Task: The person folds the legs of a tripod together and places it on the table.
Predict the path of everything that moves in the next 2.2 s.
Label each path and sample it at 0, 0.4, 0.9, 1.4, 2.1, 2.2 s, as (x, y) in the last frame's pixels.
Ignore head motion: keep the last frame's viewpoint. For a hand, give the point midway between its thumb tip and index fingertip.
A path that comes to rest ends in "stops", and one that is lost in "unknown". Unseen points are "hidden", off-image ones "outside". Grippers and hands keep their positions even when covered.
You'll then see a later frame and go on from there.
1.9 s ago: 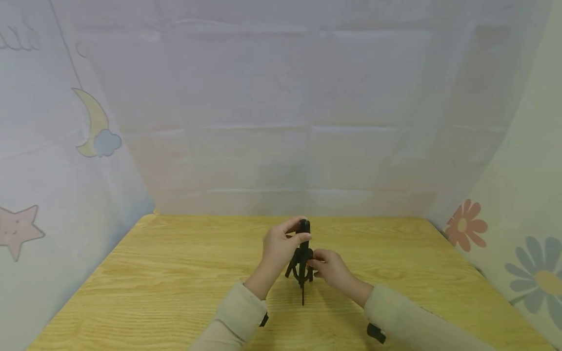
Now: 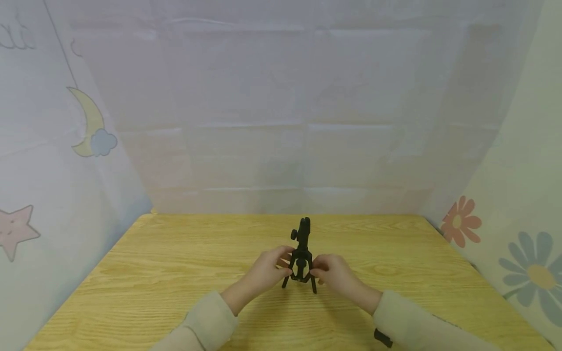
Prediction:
left hand: (300, 262) (299, 273) (298, 280) stops
right hand: (316, 275) (318, 273) (319, 284) (321, 286) (314, 283) (314, 283)

